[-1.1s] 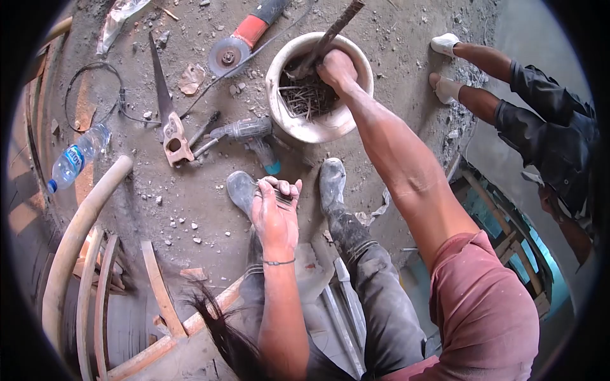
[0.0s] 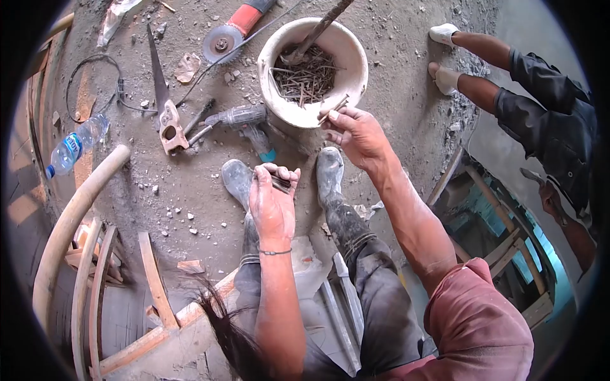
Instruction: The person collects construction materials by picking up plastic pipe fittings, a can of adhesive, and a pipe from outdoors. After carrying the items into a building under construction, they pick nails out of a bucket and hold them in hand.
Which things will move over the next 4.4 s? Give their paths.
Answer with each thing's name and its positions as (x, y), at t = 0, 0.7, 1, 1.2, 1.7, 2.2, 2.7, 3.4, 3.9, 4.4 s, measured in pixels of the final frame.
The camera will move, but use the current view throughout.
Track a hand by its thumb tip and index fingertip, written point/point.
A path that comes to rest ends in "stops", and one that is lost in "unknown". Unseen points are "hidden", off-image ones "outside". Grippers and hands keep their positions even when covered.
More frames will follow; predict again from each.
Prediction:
bunch of nails: (278, 183) hidden hidden hidden (198, 233) (239, 231) (257, 205) (261, 198) (264, 193) (273, 192)
metal pliers with reddish handles: (291, 141) (291, 141) (291, 141) (281, 131) (312, 112) (309, 89) (287, 95) stops
single nail: hidden hidden hidden hidden hidden hidden hidden hidden (327, 98) (332, 127)
left hand: (256, 170)/(273, 169) (212, 201)/(229, 218) (203, 212)/(218, 229) (198, 215)/(213, 230) (172, 232)/(188, 228) (209, 226)/(228, 225) (230, 195)/(253, 197) unknown
right hand: (330, 112)/(323, 112) (278, 158)/(283, 156) (288, 146)/(295, 139) (289, 139)/(295, 134) (327, 137)/(333, 126) (333, 100)/(335, 89) (326, 53)/(324, 54) (314, 49)/(316, 49) (332, 99)/(335, 100) (331, 121)/(330, 119)

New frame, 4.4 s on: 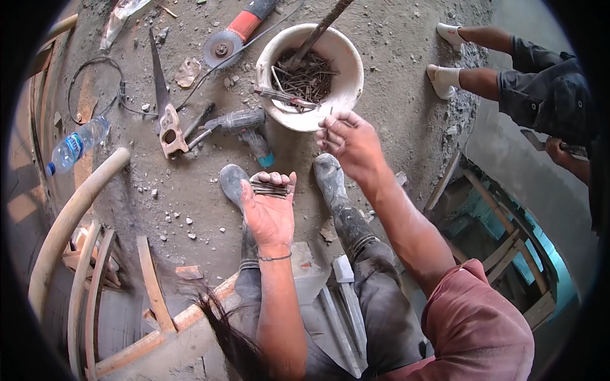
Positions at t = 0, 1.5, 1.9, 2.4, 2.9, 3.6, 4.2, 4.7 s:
bunch of nails: (270, 190) (252, 183) (250, 187) (248, 188) (252, 184) (263, 186) (261, 190) (254, 192)
single nail: (328, 127) (296, 139) hidden hidden hidden hidden hidden hidden
left hand: (240, 182)/(265, 179) (221, 178)/(251, 172) (218, 180)/(247, 176) (216, 179)/(245, 178) (219, 176)/(247, 176) (229, 176)/(258, 178) (227, 182)/(258, 183) (221, 185)/(252, 184)
right hand: (327, 120)/(326, 119) (300, 141)/(296, 143) (304, 125)/(305, 123) (316, 51)/(318, 55) (333, 67)/(328, 69) (321, 99)/(320, 99) (319, 81)/(315, 76) (325, 84)/(323, 81)

